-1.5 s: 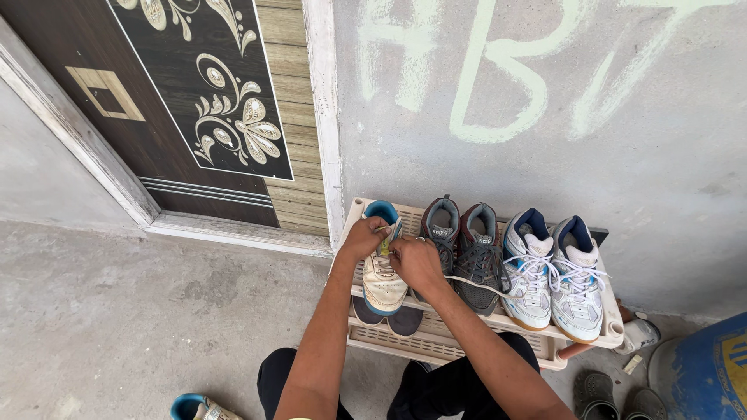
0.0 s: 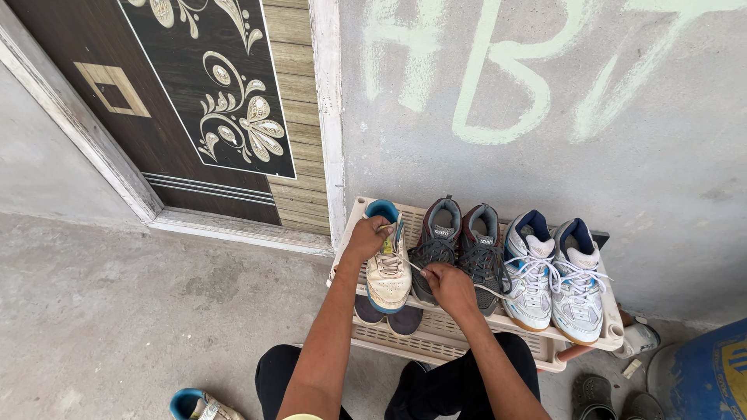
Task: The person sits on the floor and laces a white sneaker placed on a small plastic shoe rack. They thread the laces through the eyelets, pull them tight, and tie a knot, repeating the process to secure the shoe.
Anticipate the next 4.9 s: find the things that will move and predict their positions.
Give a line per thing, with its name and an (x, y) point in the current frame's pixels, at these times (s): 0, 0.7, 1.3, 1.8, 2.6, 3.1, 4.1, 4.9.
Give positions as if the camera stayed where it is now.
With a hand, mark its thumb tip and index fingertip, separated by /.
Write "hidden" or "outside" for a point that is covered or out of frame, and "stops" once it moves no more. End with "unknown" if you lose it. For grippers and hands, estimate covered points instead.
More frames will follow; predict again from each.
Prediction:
off-white shoelace: (420, 268) (410, 263) (448, 249) (461, 246) (473, 256) (484, 266) (484, 285) (485, 281)
left hand: (391, 229)/(388, 226) (377, 235)/(389, 223) (374, 234)/(386, 219) (402, 253)/(401, 248) (426, 253)/(424, 248) (485, 269)/(482, 267) (493, 289)/(492, 288) (474, 286)/(471, 282)
right hand: (425, 269)/(427, 266) (414, 220)/(405, 214) (501, 249)/(487, 256) (536, 248)/(530, 240) (562, 279)/(558, 272) (557, 283)/(549, 275) (578, 283)/(564, 275) (643, 275)/(640, 248)

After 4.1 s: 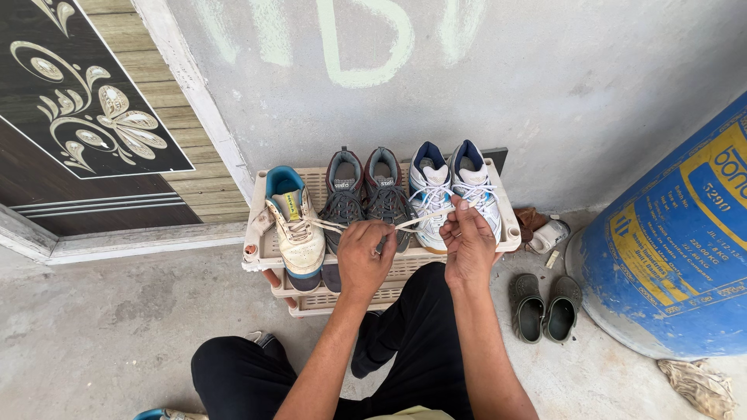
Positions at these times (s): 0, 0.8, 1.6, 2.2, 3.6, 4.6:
white sneaker with teal lining: (295, 224) (295, 224) (285, 223) stops
off-white shoelace: (385, 231) (381, 227) (336, 236) (328, 234) stops
left hand: (392, 232)/(390, 231) (377, 234)/(373, 232) (290, 219)/(287, 207) (293, 212)/(291, 203) stops
right hand: (464, 205)/(455, 201) (503, 182)/(502, 159) (319, 216)/(318, 209) (306, 227)/(299, 211) (303, 225)/(296, 196) (298, 228)/(295, 224)

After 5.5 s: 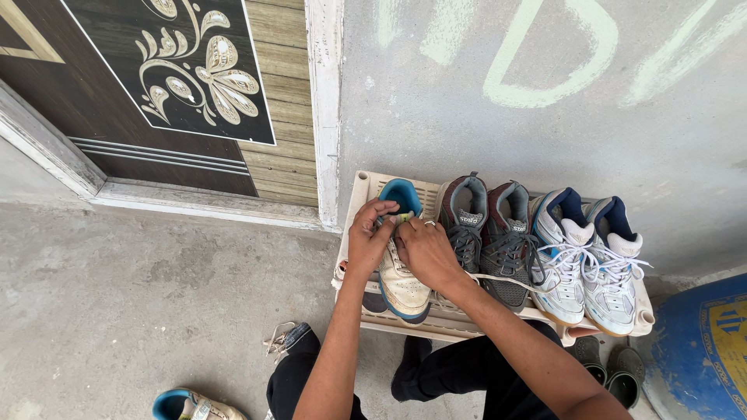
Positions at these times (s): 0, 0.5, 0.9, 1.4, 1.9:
off-white shoelace: (438, 268) (444, 270) (441, 266) (391, 248) (400, 253)
left hand: (392, 220)/(393, 205) (387, 227)/(398, 210) (398, 237)/(396, 232) (297, 243)/(305, 240) (353, 263)/(349, 248)
right hand: (400, 245)/(405, 236) (400, 236)/(401, 228) (400, 225)/(401, 216) (398, 316)/(379, 297) (400, 311)/(381, 297)

